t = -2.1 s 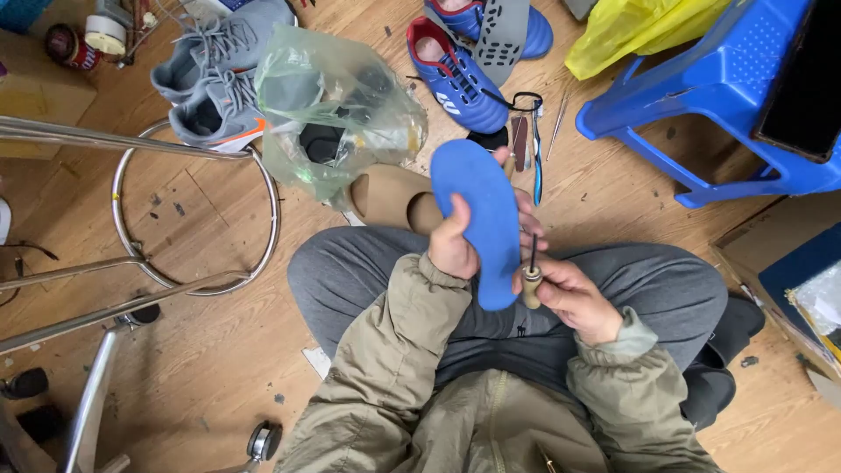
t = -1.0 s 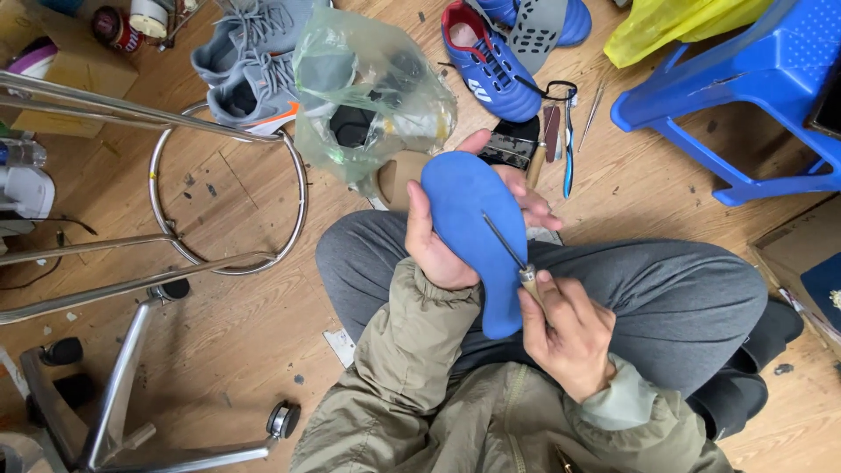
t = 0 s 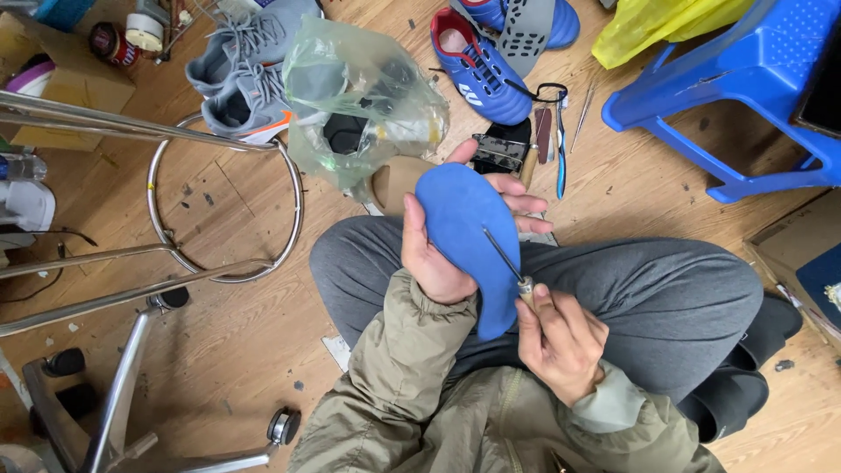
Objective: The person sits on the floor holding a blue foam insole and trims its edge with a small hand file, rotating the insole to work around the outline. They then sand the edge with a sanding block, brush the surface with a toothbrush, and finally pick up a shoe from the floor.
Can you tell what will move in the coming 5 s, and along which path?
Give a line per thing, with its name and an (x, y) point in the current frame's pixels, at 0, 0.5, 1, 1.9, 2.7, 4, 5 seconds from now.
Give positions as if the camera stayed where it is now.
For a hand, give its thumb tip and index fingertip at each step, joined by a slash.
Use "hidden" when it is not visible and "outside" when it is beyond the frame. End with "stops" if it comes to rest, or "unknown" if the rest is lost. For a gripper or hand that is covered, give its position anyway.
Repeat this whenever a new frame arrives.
blue foam insole: (477, 240) (492, 252) (503, 249) (499, 253) (490, 244) (500, 254) (487, 252)
small hand file with wooden handle: (523, 285) (524, 270) (526, 271) (529, 274) (529, 262) (529, 252) (530, 273)
left hand: (405, 196)/(472, 139) (433, 199)/(499, 150) (442, 198)/(512, 154) (444, 200)/(501, 160) (440, 218)/(508, 176) (448, 207)/(507, 175) (431, 207)/(494, 176)
right hand: (526, 297)/(536, 293) (526, 283)/(538, 282) (529, 284)/(539, 279) (532, 286)/(542, 282) (528, 273)/(535, 266) (527, 266)/(535, 259) (529, 286)/(538, 282)

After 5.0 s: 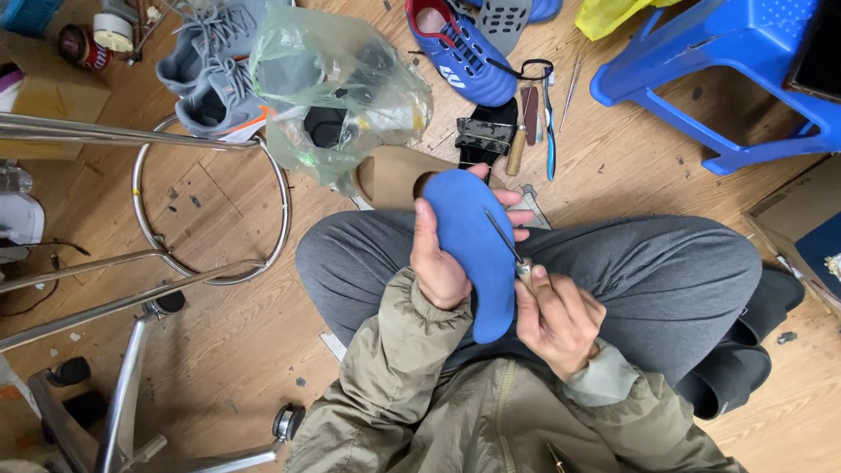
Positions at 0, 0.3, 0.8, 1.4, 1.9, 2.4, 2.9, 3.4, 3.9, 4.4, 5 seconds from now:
blue foam insole: (476, 244) (481, 243) (491, 241) (486, 231) (479, 224) (501, 212) (496, 174) (469, 170) (457, 180) (465, 182) (470, 190)
small hand file with wooden handle: (520, 264) (518, 266) (521, 250) (519, 260) (514, 278) (503, 260) (494, 214) (487, 230) (502, 223) (502, 208) (497, 217)
left hand: (415, 201)/(480, 164) (422, 199)/(487, 164) (433, 209)/(502, 173) (422, 201)/(494, 166) (406, 190)/(486, 152) (419, 179)/(508, 138) (430, 152)/(507, 101) (399, 150)/(462, 97) (385, 150)/(447, 100) (400, 153)/(464, 109) (410, 155)/(480, 119)
right hand: (520, 278)/(529, 273) (518, 281)/(525, 276) (520, 266)/(526, 260) (519, 277)/(526, 268) (515, 291)/(520, 283) (503, 278)/(512, 267) (490, 231)/(501, 221) (488, 244)/(495, 238) (502, 239)/(510, 231) (501, 223)/(511, 216) (495, 234)/(503, 226)

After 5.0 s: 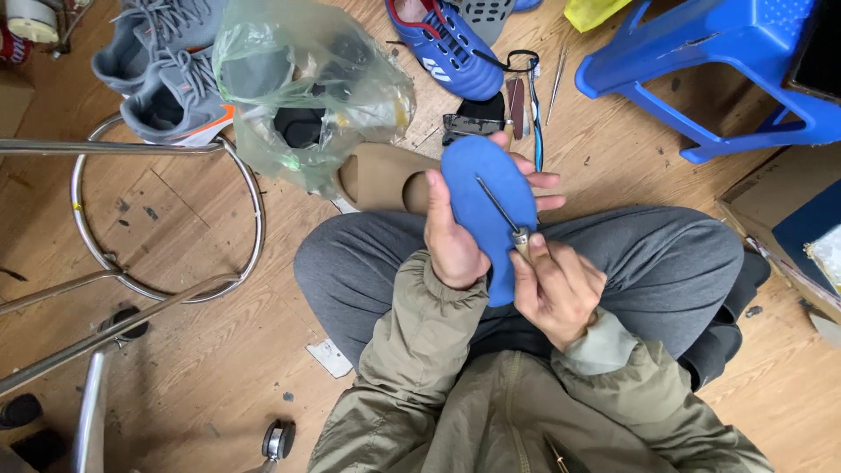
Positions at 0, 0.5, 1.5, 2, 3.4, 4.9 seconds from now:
blue foam insole: (491, 208) (477, 216) (484, 219) (478, 226) (494, 237) (480, 226)
small hand file with wooden handle: (518, 233) (521, 257) (539, 230) (544, 243) (534, 249) (530, 261)
left hand: (426, 173)/(499, 132) (406, 176)/(477, 135) (419, 175)/(481, 142) (410, 173)/(481, 145) (439, 187)/(506, 167) (395, 203)/(462, 155)
right hand: (517, 250)/(525, 242) (522, 273)/(529, 268) (539, 245)/(548, 237) (546, 257)/(552, 249) (539, 261)/(543, 253) (532, 274)/(538, 264)

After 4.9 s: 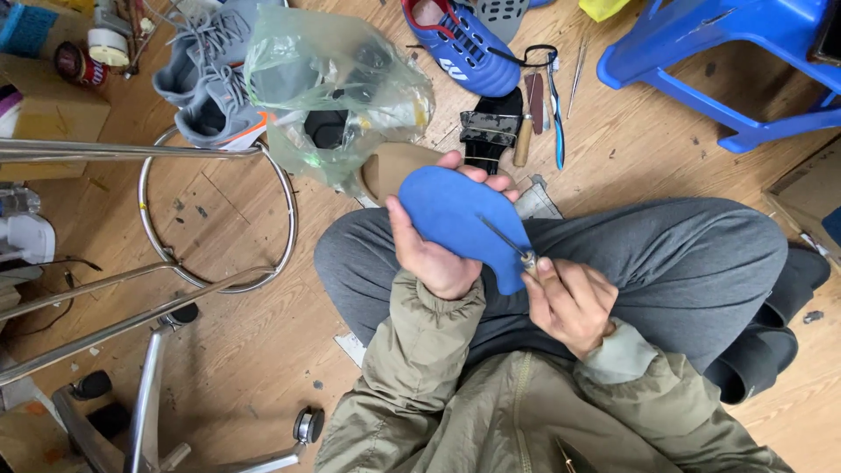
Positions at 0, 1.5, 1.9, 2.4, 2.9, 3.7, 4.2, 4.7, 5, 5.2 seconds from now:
blue foam insole: (472, 222) (492, 236) (433, 209) (438, 183) (451, 206) (469, 201) (404, 211) (390, 219) stops
small hand file with wooden handle: (526, 258) (541, 240) (592, 227) (515, 228) (546, 251) (551, 233) (569, 222) (553, 235) stops
left hand: (389, 201)/(453, 153) (422, 183)/(498, 159) (343, 167)/(405, 126) (462, 190)/(449, 138) (310, 143)/(340, 141) (474, 232)/(482, 201) (472, 209)/(453, 163) (444, 202)/(415, 165) stops
right hand: (528, 271)/(534, 261) (545, 256)/(551, 246) (596, 250)/(592, 231) (532, 250)/(514, 248) (560, 263)/(538, 266) (570, 248)/(533, 239) (587, 231)/(558, 238) (575, 240)/(544, 231) (576, 238)/(540, 236) (567, 245)/(543, 233)

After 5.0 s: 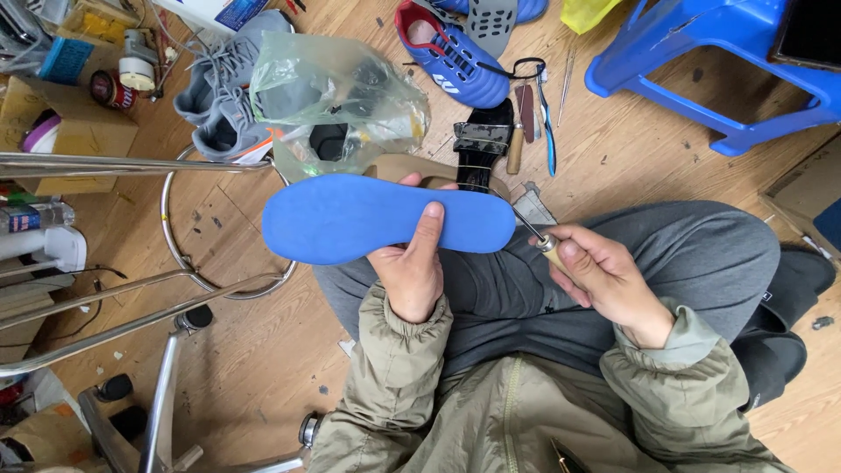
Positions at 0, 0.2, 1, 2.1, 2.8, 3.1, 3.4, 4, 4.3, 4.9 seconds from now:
blue foam insole: (385, 217) (384, 219) (388, 231) (384, 243) (375, 246) (375, 240) (389, 242) (405, 202) (417, 191) (424, 180)
small hand file with wooden handle: (545, 242) (545, 242) (563, 228) (555, 253) (560, 249) (563, 254) (550, 260) (547, 249) (539, 256) (543, 268)
left hand: (434, 203)/(409, 169) (433, 203)/(410, 173) (441, 220)/(411, 189) (469, 234)/(457, 218) (464, 231)/(455, 214) (468, 229)/(461, 213) (497, 243)/(485, 218) (499, 239)/(457, 171) (450, 214)/(433, 197) (458, 215)/(442, 187)
right hand: (569, 240)/(535, 239) (561, 248)/(539, 236) (556, 244)/(561, 219) (548, 267)/(549, 234) (552, 259)/(561, 231) (558, 262)/(561, 235) (552, 268)/(539, 252) (548, 255)/(537, 252) (542, 263)/(529, 257) (546, 277)/(532, 259)

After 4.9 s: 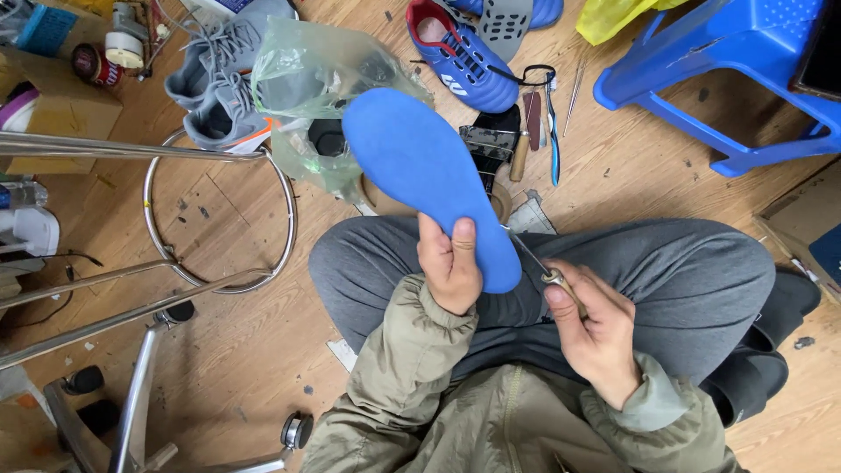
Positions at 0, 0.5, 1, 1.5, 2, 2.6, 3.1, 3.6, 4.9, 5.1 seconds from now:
blue foam insole: (434, 181) (413, 190) (398, 202) (391, 209) (389, 219) (411, 203) (421, 187) (433, 175) (455, 140) (457, 143)
small hand file with wooden handle: (551, 276) (554, 277) (560, 279) (561, 282) (560, 286) (553, 284) (543, 282) (537, 283) (522, 240) (525, 258)
left hand: (467, 219)/(452, 189) (460, 220)/(437, 194) (454, 225)/(426, 201) (455, 234)/(425, 212) (452, 247)/(442, 229) (467, 229)/(455, 213) (469, 223)/(468, 219) (474, 219)/(473, 213) (485, 188)/(481, 187) (487, 192)/(483, 189)
right hand: (554, 285)/(540, 266) (555, 284)/(544, 266) (559, 288)/(550, 270) (564, 288)/(550, 274) (558, 298)/(554, 272) (557, 291)/(541, 279) (553, 287)/(531, 283) (547, 289)/(523, 284) (516, 218)/(501, 227) (524, 225)/(508, 225)

